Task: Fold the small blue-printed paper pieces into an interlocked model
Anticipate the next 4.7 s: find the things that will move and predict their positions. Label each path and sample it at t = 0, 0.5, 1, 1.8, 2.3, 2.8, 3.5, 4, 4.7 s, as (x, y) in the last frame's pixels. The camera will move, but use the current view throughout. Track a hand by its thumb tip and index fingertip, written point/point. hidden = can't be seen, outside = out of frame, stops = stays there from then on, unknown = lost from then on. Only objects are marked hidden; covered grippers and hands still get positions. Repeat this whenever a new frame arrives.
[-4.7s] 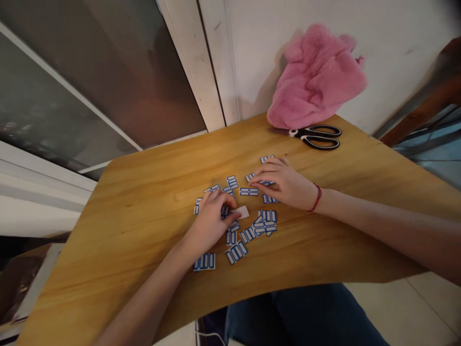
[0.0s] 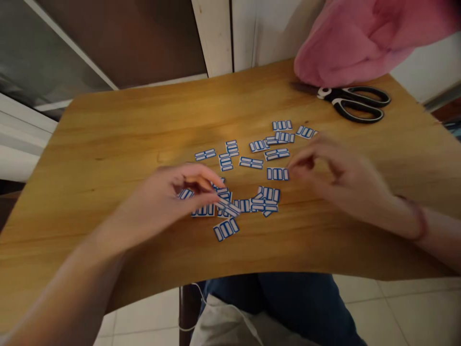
blue-printed paper piece, grid pattern: (205, 155) (205, 155) (205, 155) (205, 155) (205, 155) (205, 155) (205, 154) (225, 157) (259, 212)
blue-printed paper piece, grid pattern: hidden (195, 166) (195, 166) (191, 170) (268, 221) (274, 223) (273, 223) (273, 223) hidden
blue-printed paper piece, grid pattern: (228, 206) (268, 242) (272, 230) stops
blue-printed paper piece, grid pattern: (264, 206) (269, 203) (273, 221) (271, 223) (281, 217) hidden hidden hidden hidden
left hand: (218, 196)/(218, 190) (256, 237)/(262, 240) (262, 261)/(256, 255) (192, 169)/(187, 167) (253, 219)/(252, 221) (271, 239)/(275, 228) (199, 152)/(193, 144) (216, 165)/(212, 164) (260, 216)/(262, 213)
right hand: (292, 179)/(284, 172) (268, 208)/(272, 202) (280, 229)/(281, 218) (276, 219)/(276, 216) (295, 196)/(291, 202) (305, 161)/(295, 168) (305, 132)/(298, 135) (320, 117)/(307, 126) (284, 159)/(286, 156)

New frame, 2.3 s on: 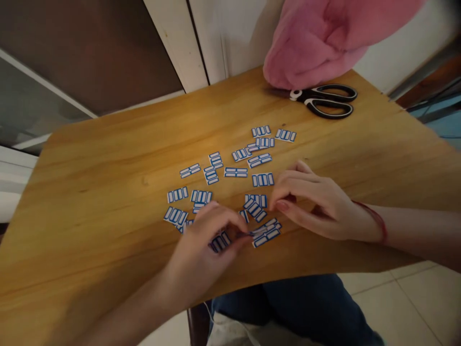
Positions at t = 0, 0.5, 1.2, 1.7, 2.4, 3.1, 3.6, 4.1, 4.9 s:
blue-printed paper piece, grid pattern: (190, 171) (190, 171) (192, 170) (208, 172) (249, 222) hidden hidden hidden hidden
blue-printed paper piece, grid pattern: (236, 172) (236, 172) (236, 172) (236, 172) (236, 172) (236, 172) (237, 171) (270, 230) hidden
blue-printed paper piece, grid pattern: (259, 161) (259, 161) (259, 161) (259, 161) (265, 163) (267, 235) (268, 234) hidden hidden
left hand: (244, 232)/(242, 235) (266, 248)/(268, 236) (185, 169)/(178, 162) (200, 181)/(197, 181) (250, 227)/(251, 224) (229, 171)/(228, 159) (230, 172)/(228, 171) (271, 225)/(242, 219) (241, 145)/(238, 147)
right hand: (277, 205)/(276, 211) (282, 168)/(276, 175) (282, 138)/(277, 140) (292, 122)/(284, 131) (267, 165)/(270, 161) (274, 244)/(277, 230) (287, 129)/(286, 129) (279, 139)/(278, 139) (280, 142)/(270, 140)

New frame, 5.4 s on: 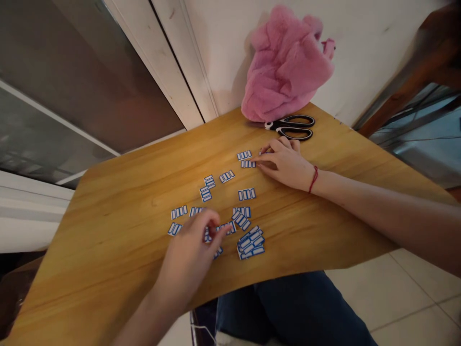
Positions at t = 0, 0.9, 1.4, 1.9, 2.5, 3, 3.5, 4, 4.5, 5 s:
blue-printed paper piece, grid pattern: (231, 227) (249, 238) hidden hidden hidden hidden hidden hidden hidden hidden
blue-printed paper piece, striped: (197, 211) (179, 213) (191, 201) (216, 182) (242, 162) (247, 165) (247, 168) (247, 168) hidden hidden
left hand: (228, 224)/(217, 229) (190, 213)/(189, 213) (188, 201)/(187, 208) unknown
right hand: (259, 164)/(252, 160) (256, 163)/(254, 160) (251, 170)/(246, 168) (253, 169)/(250, 169) (261, 150)/(260, 150) (265, 142)/(262, 144) (257, 152)/(255, 152) (252, 160)/(251, 159) (249, 169)/(253, 169) (252, 161)/(258, 164)

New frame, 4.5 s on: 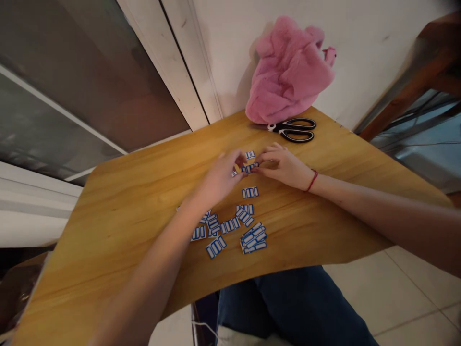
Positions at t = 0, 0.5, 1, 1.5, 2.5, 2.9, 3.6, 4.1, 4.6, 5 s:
blue-printed paper piece, striped: (250, 169) (255, 157) (243, 193) (242, 194) (241, 198) (237, 202) (227, 179) stops
blue-printed paper piece, striped: (245, 217) (243, 214) (237, 195) (239, 195) hidden hidden hidden hidden hidden hidden
left hand: (244, 172)/(245, 166) (243, 217)/(240, 213) (232, 195)/(231, 186) (236, 197)/(234, 194) (239, 201)/(237, 195) (237, 202)/(232, 203) (184, 229)/(183, 222) (174, 228)/(174, 228) (185, 233)/(183, 227) (182, 233)/(179, 230)
right hand: (252, 169)/(256, 169) (256, 161)/(261, 165) (246, 194)/(246, 195) (246, 191)/(246, 192) (244, 198)/(244, 199) (240, 206)/(241, 202) (230, 179)/(228, 180) stops

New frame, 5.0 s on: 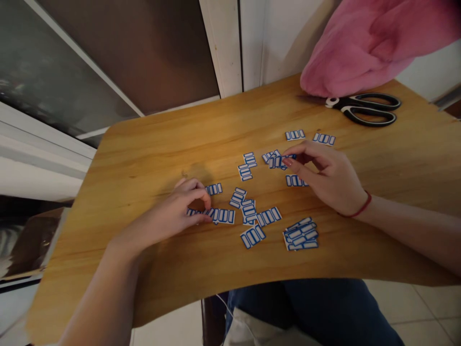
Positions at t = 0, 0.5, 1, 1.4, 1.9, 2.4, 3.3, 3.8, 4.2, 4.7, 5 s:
blue-printed paper piece, striped: (279, 161) (279, 162) (279, 162) (279, 162) (279, 162) (266, 179) (265, 182) (265, 183) (288, 151) stops
blue-printed paper piece, striped: (208, 213) (202, 209) (211, 203) (207, 200) (212, 193) (240, 195) (269, 182) hidden hidden hidden hidden
blue-printed paper piece, striped: (248, 210) (248, 210) (248, 210) (248, 210) (248, 210) (248, 210) (248, 210) (248, 210) (247, 208) (231, 218) (235, 221)
left hand: (211, 214)/(207, 210) (200, 206)/(194, 207) (208, 199)/(203, 193) (207, 200)/(200, 200) (211, 195)/(207, 192) (240, 196)/(225, 187) (269, 186)/(261, 178) (267, 188)/(260, 183) (252, 217)/(251, 206) (232, 214)/(225, 209) (241, 218)/(248, 206)
right hand: (286, 161)/(282, 160) (285, 161)/(281, 159) (285, 162)/(281, 160) (285, 162)/(280, 160) (285, 161)/(280, 160) (273, 180)/(269, 178) (273, 183)/(265, 183) (274, 186)/(268, 185) (295, 149)/(288, 152) (297, 147)/(292, 150) (296, 146)/(291, 149)

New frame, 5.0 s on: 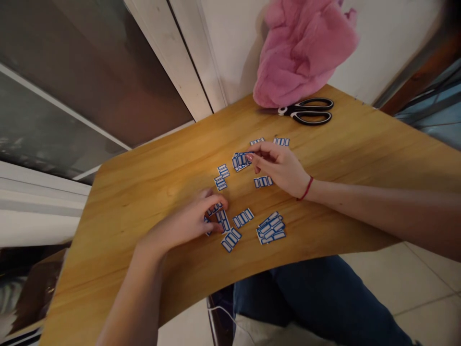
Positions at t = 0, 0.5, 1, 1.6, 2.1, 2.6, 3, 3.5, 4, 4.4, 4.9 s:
blue-printed paper piece, striped: (242, 160) (242, 161) (242, 161) (241, 160) (240, 166) (233, 188) (230, 190) (237, 200) (235, 197) (234, 195) (198, 184)
blue-printed paper piece, grid pattern: (223, 220) (224, 215) (224, 218) (267, 224) (270, 227) stops
blue-printed paper piece, striped: (243, 217) (243, 217) (243, 217) (245, 212) (247, 208) (230, 189) hidden hidden hidden hidden hidden
left hand: (221, 224)/(226, 212) (220, 222)/(223, 204) (222, 210)/(218, 208) (267, 225)/(261, 218) (242, 207)/(239, 207) (233, 190)/(228, 190) (230, 194)/(227, 193) (235, 205)/(233, 206) (237, 201)/(232, 200) (232, 198)/(231, 198) (193, 185)/(191, 187)
right hand: (245, 156)/(247, 158) (246, 156)/(246, 158) (245, 157)/(246, 159) (245, 156)/(246, 157) (243, 165)/(242, 165) (238, 187)/(234, 189) (238, 192)/(233, 191) (241, 200)/(238, 197) (240, 196)/(238, 195) (238, 194)/(237, 192) (241, 166)/(237, 167)

